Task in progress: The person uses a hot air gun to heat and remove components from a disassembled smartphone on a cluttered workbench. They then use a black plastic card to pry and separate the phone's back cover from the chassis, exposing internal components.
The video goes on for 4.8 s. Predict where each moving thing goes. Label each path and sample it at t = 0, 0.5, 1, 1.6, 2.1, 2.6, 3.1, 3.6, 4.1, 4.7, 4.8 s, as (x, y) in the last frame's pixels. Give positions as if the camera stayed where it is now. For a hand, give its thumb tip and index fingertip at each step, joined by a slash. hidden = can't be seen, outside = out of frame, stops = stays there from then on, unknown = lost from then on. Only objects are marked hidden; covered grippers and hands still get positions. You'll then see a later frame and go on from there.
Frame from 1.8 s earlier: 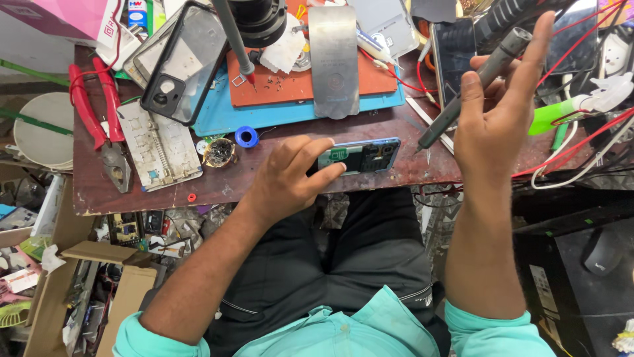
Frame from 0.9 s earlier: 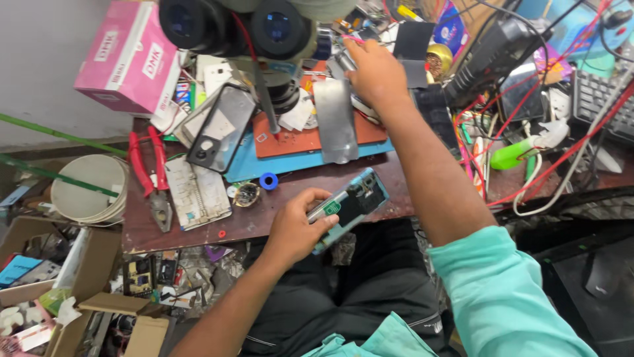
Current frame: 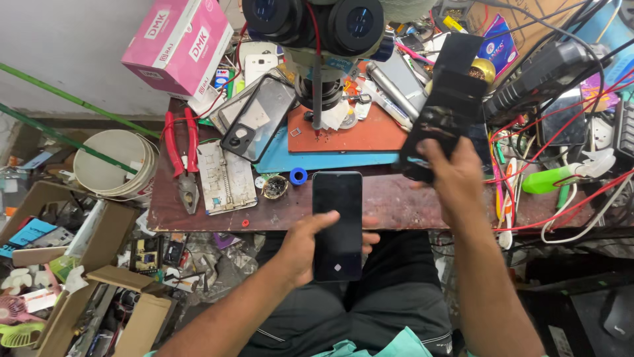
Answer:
blue smartphone with exposed internals: (337, 226) (337, 248) (331, 253) (353, 261) (346, 266) (347, 259) (351, 257) (351, 258) (352, 260) (360, 265) (365, 267)
black plastic card: (443, 126) (493, 188) (469, 192) (483, 205) (478, 217) (471, 224) (481, 218) (466, 222) (452, 212) (455, 208) (467, 206)
thin blue phone frame: (337, 226) (337, 248) (327, 254) (361, 264) (355, 268) (362, 262) (364, 261) (364, 260) (367, 263) (372, 266) (378, 269)
left hand: (334, 210)/(367, 216) (345, 234)/(351, 229) (277, 208)/(353, 196) (362, 287)/(357, 237) (367, 299)/(353, 234) (371, 292)/(362, 226) (372, 290)/(363, 224) (374, 293)/(366, 227) (379, 288)/(372, 229) (370, 276)/(384, 226) (375, 277)/(386, 239)
right hand: (428, 141)/(433, 133) (420, 230)/(414, 222) (408, 244)/(403, 238) (407, 271)/(405, 256) (394, 292)/(393, 280) (387, 296)/(392, 271) (393, 288)/(397, 267) (386, 294)/(389, 273) (383, 286)/(388, 265) (386, 270)/(391, 245) (393, 261)/(402, 246)

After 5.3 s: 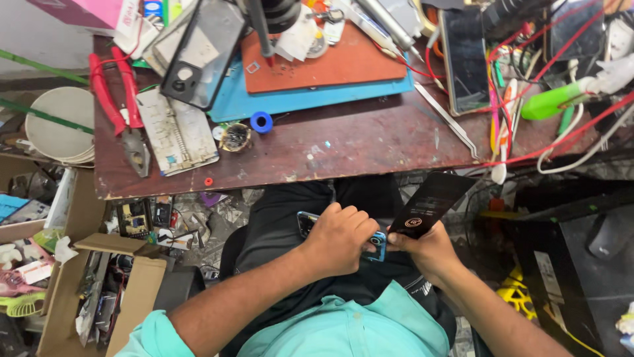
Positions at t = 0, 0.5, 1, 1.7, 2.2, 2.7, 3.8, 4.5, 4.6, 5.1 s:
blue smartphone with exposed internals: (347, 236) (342, 235) (348, 231) (360, 243) (353, 240) (363, 242) (322, 233) (327, 232) (330, 232) (349, 245)
black plastic card: (432, 204) (415, 216) (395, 202) (358, 188) (360, 187) (348, 181) (382, 186) (384, 193) (390, 192) (423, 182)
thin blue phone frame: (347, 236) (342, 235) (348, 231) (360, 241) (355, 237) (364, 239) (326, 233) (331, 232) (334, 232) (353, 245)
black and silver motherboard cover: hidden hidden hidden hidden hidden hidden (312, 202) (325, 201) (329, 202) hidden
left hand: (371, 245)/(368, 237) (367, 254)/(367, 243) (370, 256)/(360, 239) (363, 261)/(350, 235) (350, 246)/(330, 222) (352, 247)/(339, 225) (332, 223)/(326, 200) (336, 214)/(334, 193) (340, 219)/(341, 196) (360, 230)/(361, 211)
right hand: (388, 233)/(394, 224) (378, 240)/(384, 229) (380, 242)/(380, 233) (362, 238)/(367, 230) (361, 239)/(366, 229) (355, 234)/(357, 222) (342, 228)/(341, 220) (339, 230)/(341, 220) (345, 227)/(348, 217) (369, 210)/(375, 204)

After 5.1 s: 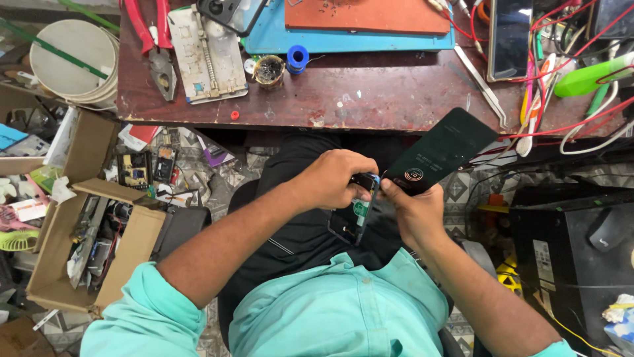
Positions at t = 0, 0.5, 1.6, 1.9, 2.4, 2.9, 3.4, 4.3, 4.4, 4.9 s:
blue smartphone with exposed internals: (355, 210) (359, 216) (368, 238) (362, 229) (368, 226) (362, 195) (371, 207) (381, 205) (381, 205) (377, 201)
black plastic card: (439, 152) (412, 135) (416, 182) (414, 173) (404, 190) (415, 171) (418, 157) (445, 133) (442, 132) (411, 114)
thin blue phone frame: (359, 210) (361, 216) (368, 238) (362, 227) (368, 223) (366, 193) (375, 207) (383, 205) (383, 205) (377, 201)
left hand: (367, 197)/(371, 177) (376, 210)/(374, 188) (368, 253)/(374, 234) (344, 235)/(352, 213) (348, 228)/(356, 210) (358, 197)/(362, 155) (365, 209)/(385, 169) (379, 209)/(389, 164) (379, 209)/(388, 164) (377, 205)/(383, 152)
right hand: (380, 176)/(387, 171) (383, 183)/(387, 175) (387, 228)/(391, 218) (394, 225)/(398, 216) (394, 242)/(396, 231) (381, 210)/(385, 203) (379, 195)/(383, 184) (404, 168)/(408, 164) (404, 167)/(407, 163) (388, 160)/(394, 161)

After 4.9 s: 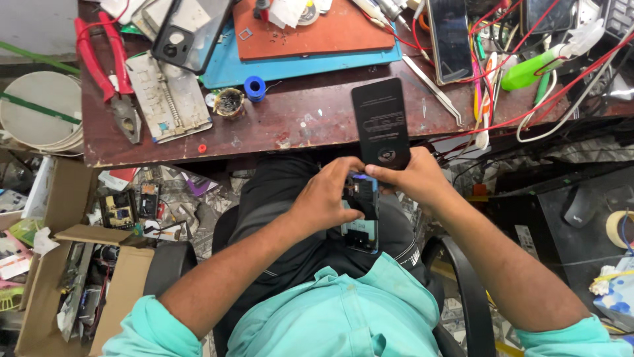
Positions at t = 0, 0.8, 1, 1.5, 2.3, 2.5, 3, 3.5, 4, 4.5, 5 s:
blue smartphone with exposed internals: (362, 212) (352, 235) (346, 229) (346, 223) (350, 202) (335, 185) (325, 112) (334, 126) (334, 125) (339, 127) (333, 121)
black plastic card: (381, 124) (420, 168) (426, 172) (414, 176) (429, 137) (384, 103) outside outside outside outside outside
thin blue phone frame: (362, 212) (353, 235) (347, 229) (347, 223) (350, 202) (335, 185) (325, 109) (338, 123) (337, 130) (345, 137) (340, 137)
black and silver motherboard cover: (363, 190) (369, 236) (368, 226) (366, 216) (371, 193) (354, 172) (343, 87) (348, 98) (344, 96) (348, 93) (341, 90)
left hand: (363, 216)/(360, 164) (338, 239)/(372, 208) (337, 234)/(367, 204) (341, 228)/(364, 196) (341, 211)/(368, 166) (326, 194)/(347, 142) (332, 116)/(336, 46) (340, 122)/(342, 75) (337, 125)/(332, 75) (344, 125)/(329, 61) (345, 131)/(318, 58)
right hand: (366, 171)/(373, 171) (387, 195)/(387, 196) (392, 198)/(390, 199) (388, 206)/(382, 202) (392, 183)/(396, 173) (370, 159)/(373, 147) (348, 63)/(352, 44) (352, 55)/(359, 41) outside (382, 121)/(377, 116) (378, 121)/(372, 115)

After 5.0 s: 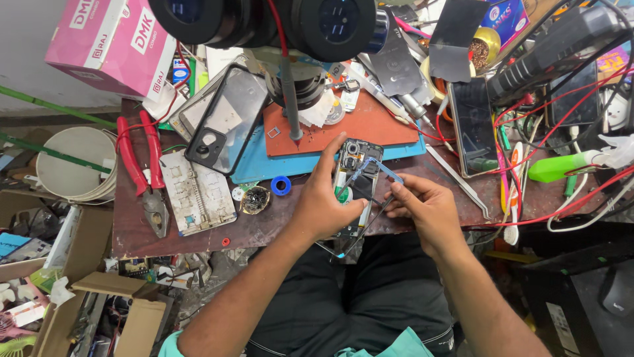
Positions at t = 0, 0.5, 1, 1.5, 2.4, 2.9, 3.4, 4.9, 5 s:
thin blue phone frame: (359, 205) (413, 205) (357, 81) (343, 88) stops
black and silver motherboard cover: (362, 164) (363, 166) (364, 176) (365, 165) (359, 160) (388, 140) (407, 131) (382, 91) (382, 91)
left hand: (365, 202)/(340, 133) (344, 183)/(337, 142) (349, 180)/(349, 151) (351, 178)/(343, 145) (341, 172)/(333, 140) (343, 184)/(339, 150) (342, 188)/(334, 156) (350, 189)/(334, 151) (351, 190)/(336, 151)
right hand: (397, 188)/(390, 179) (461, 168)/(454, 159) (386, 56)/(392, 43) (373, 184)/(380, 158) (375, 167)/(374, 153) (398, 132)/(395, 126) (403, 138)/(420, 119) (397, 172)/(428, 121) (399, 172)/(431, 121)

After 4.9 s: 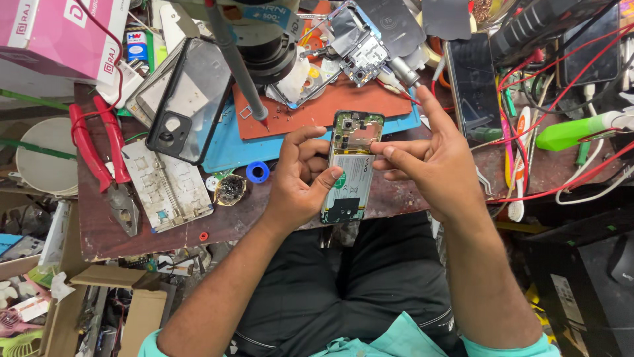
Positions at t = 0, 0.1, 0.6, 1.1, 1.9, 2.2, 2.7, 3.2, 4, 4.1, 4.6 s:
blue smartphone with exposed internals: (352, 167) (351, 167) (352, 165) (351, 162) (347, 146) (345, 146) (345, 145) (348, 147) (351, 148) (350, 146) (363, 161)
left hand: (339, 170)/(321, 130) (340, 171)/(322, 130) (339, 168)/(320, 126) (338, 164)/(319, 124) (331, 147)/(310, 109) (331, 146)/(312, 109) (331, 148)/(317, 110) (334, 147)/(320, 110) (341, 149)/(325, 112) (340, 149)/(323, 111) (324, 168)/(317, 106)
right hand: (389, 149)/(422, 91) (390, 149)/(426, 91) (389, 145)/(413, 93) (392, 140)/(413, 92) (349, 201)/(331, 159) (352, 199)/(333, 155) (351, 200)/(319, 161) (359, 200)/(333, 160) (374, 182)/(367, 162) (396, 160)/(407, 129) (412, 170)/(415, 111)

